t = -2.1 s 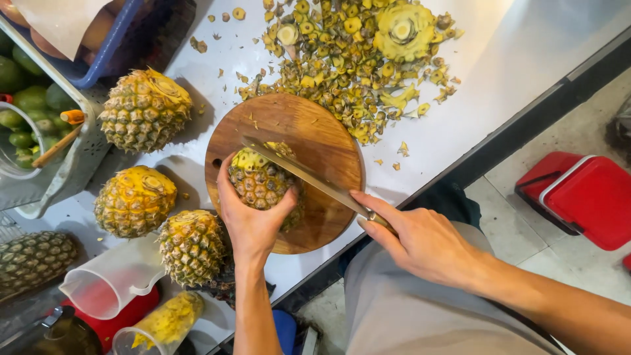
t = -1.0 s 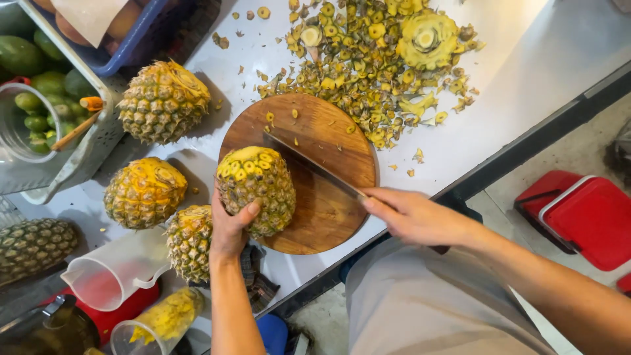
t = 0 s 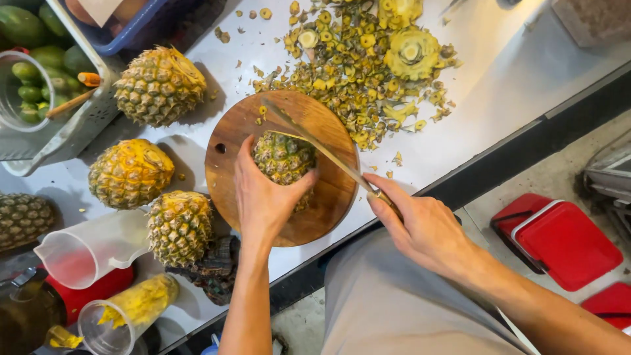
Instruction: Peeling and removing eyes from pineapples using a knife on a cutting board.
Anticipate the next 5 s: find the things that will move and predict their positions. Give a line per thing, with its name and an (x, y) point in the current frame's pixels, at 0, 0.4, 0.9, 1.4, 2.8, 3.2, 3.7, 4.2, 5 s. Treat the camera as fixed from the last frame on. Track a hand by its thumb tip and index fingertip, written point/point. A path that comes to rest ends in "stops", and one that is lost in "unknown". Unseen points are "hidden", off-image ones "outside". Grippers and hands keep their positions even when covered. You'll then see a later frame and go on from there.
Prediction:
long kitchen knife: (340, 165) (336, 177) (316, 159) (306, 171) (351, 172) (329, 170) (320, 157) (338, 184) (332, 184)
round yellow-green pineapple: (284, 166) (285, 169) (273, 175) (262, 178) (260, 176) (284, 177) (292, 173) (279, 175) (273, 179)
left hand: (314, 176)/(251, 138) (313, 172)/(252, 142) (298, 172)/(245, 141) (281, 172)/(239, 145) (240, 168)/(220, 142) (310, 172)/(250, 139) (318, 175)/(265, 138) (304, 177)/(262, 140) (284, 180)/(257, 137)
right hand: (375, 204)/(366, 181) (373, 218)/(367, 184) (352, 198)/(340, 179) (344, 206)/(332, 185) (378, 188)/(371, 182) (364, 207)/(355, 178) (363, 205)/(352, 174) (380, 226)/(367, 198) (355, 210)/(341, 199)

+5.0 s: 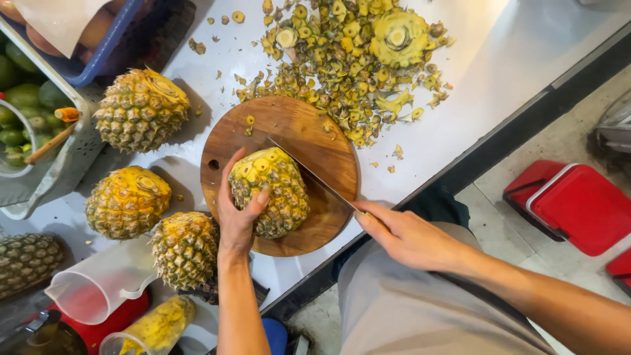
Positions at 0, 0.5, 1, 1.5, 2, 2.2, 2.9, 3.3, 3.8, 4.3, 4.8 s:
long kitchen knife: (330, 189) (331, 173) (319, 174) (311, 153) (343, 179) (318, 159) (337, 169) (333, 177) (294, 164) (307, 175) (354, 165)
round yellow-green pineapple: (268, 191) (240, 199) (271, 178) (288, 178) (289, 187) (283, 184) (246, 189) (283, 179) (275, 184) (271, 190) (271, 203)
left hand: (278, 193)/(247, 149) (270, 187)/(210, 159) (299, 176)/(243, 153) (321, 177)/(266, 152) (316, 185)/(268, 150) (307, 187)/(267, 150) (277, 185)/(218, 160) (313, 180)/(249, 152) (303, 189)/(246, 159) (290, 194)/(241, 161) (285, 217)/(232, 169)
right hand: (356, 215)/(342, 203) (360, 202)/(349, 175) (359, 217)/(346, 187) (363, 207)/(349, 176) (382, 216)/(366, 191) (365, 200)/(347, 180) (364, 199)/(353, 175) (381, 222)/(366, 187) (349, 207)/(337, 177) (356, 211)/(341, 185) (386, 179)/(372, 176)

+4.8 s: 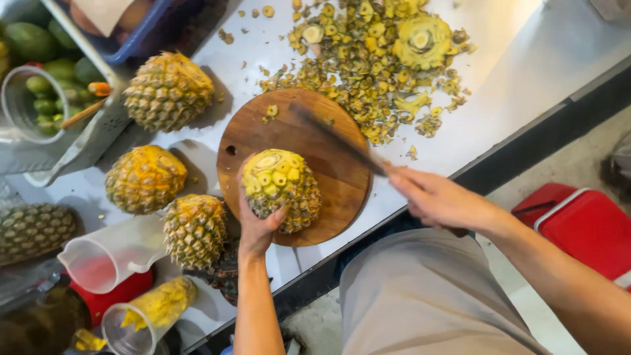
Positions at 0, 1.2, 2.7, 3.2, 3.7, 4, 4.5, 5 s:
long kitchen knife: (365, 161) (369, 102) (376, 87) (383, 111) (391, 139) (397, 157) (359, 182) (357, 182)
round yellow-green pineapple: (281, 190) (206, 63) outside hidden hidden hidden hidden hidden
green and orange pineapple: (169, 92) (169, 92) (178, 90) (191, 105) (281, 158) (306, 154) (302, 166) (301, 170)
left hand: (293, 205)/(245, 155) (210, 45)/(174, 27) (138, 86)/(184, 108) (152, 105)/(165, 114) (309, 184)/(240, 138) (342, 171)/(265, 137) (334, 186)/(270, 145) (331, 188)/(273, 146)
right hand: (396, 176)/(381, 173) (390, 142)/(391, 125) (411, 129)/(407, 109) unknown

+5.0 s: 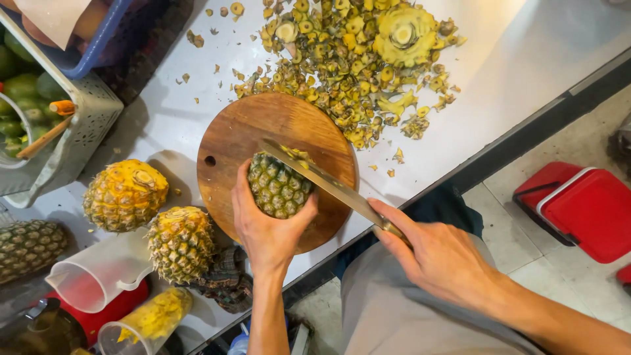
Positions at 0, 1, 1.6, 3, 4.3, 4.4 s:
long kitchen knife: (340, 192) (301, 185) (359, 165) (305, 170) (319, 184) (330, 189)
green and orange pineapple: (282, 182) (257, 200) (211, 189) (271, 189) (279, 183) (282, 184)
left hand: (313, 200)/(249, 161) (285, 211)/(240, 161) (214, 199)/(183, 159) (298, 195)/(236, 157) (318, 187)/(249, 147) (318, 185)/(249, 148)
right hand: (380, 234)/(373, 199) (345, 220)/(332, 198) (368, 201)/(358, 181) (352, 216)/(338, 190) (369, 237)/(357, 199) (374, 240)/(365, 201)

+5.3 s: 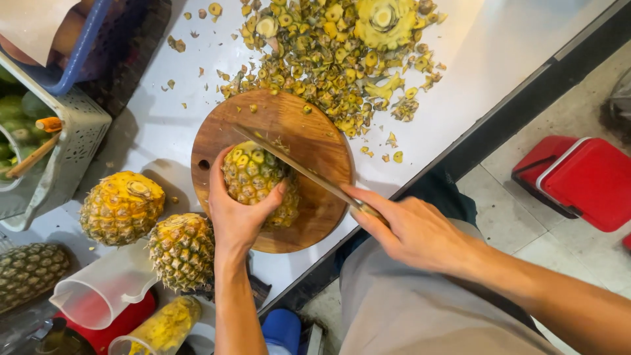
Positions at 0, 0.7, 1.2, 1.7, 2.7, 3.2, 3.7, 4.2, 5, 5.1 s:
long kitchen knife: (317, 178) (345, 171) (311, 178) (319, 182) (268, 152) (306, 177) (354, 114) (350, 162) (310, 164) (320, 171)
green and orange pineapple: (259, 183) (219, 188) (269, 174) (267, 179) (254, 182) (252, 189) (223, 203) (251, 171) (270, 178) (268, 178)
left hand: (289, 189)/(234, 148) (218, 190)/(179, 154) (303, 187)/(237, 149) (293, 190)/(236, 152) (281, 190)/(228, 148) (275, 195)/(228, 148) (219, 223)/(169, 211) (280, 190)/(221, 144) (301, 175)/(235, 145) (299, 176)/(235, 146)
right hand: (360, 216)/(345, 193) (358, 188)/(349, 173) (366, 225)/(352, 189) (361, 220)/(352, 185) (327, 196)/(311, 170) (345, 209)/(331, 188) (384, 155)/(376, 139) (371, 199)/(360, 168) (357, 201)/(343, 177) (366, 208)/(350, 185)

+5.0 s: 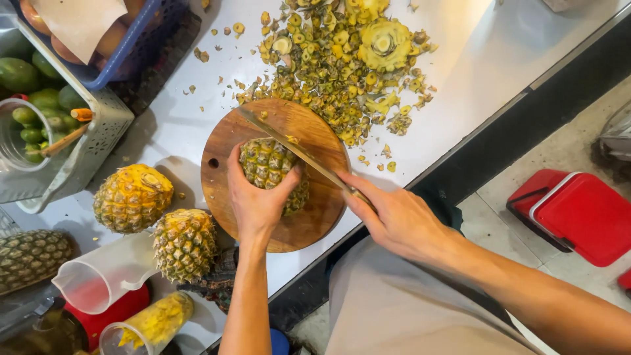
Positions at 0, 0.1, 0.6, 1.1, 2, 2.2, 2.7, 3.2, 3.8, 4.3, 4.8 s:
long kitchen knife: (311, 161) (319, 168) (282, 146) (321, 174) (324, 165) (309, 154) (318, 166) (297, 146) (359, 127) (325, 163) (333, 168)
green and orange pineapple: (273, 174) (272, 174) (261, 178) (234, 176) (283, 168) (284, 170) (274, 174) (268, 174) (226, 176) (284, 164) (283, 165)
left hand: (302, 172)/(244, 142) (300, 172)/(244, 143) (278, 169)/(236, 145) (225, 166)/(198, 139) (315, 177)/(253, 141) (312, 180)/(251, 142) (303, 187)/(249, 146) (281, 189)/(248, 147) (224, 180)/(197, 145) (316, 179)/(255, 136) (313, 184)/(257, 138)
right hand: (351, 196)/(340, 176) (358, 202)/(346, 184) (326, 183)/(316, 169) (343, 186)/(338, 180) (363, 205)/(352, 176) (350, 197)/(339, 172) (356, 201)/(345, 181) (335, 177)/(323, 166) (376, 160)/(371, 148) (368, 206)/(357, 176) (371, 205)/(358, 179)

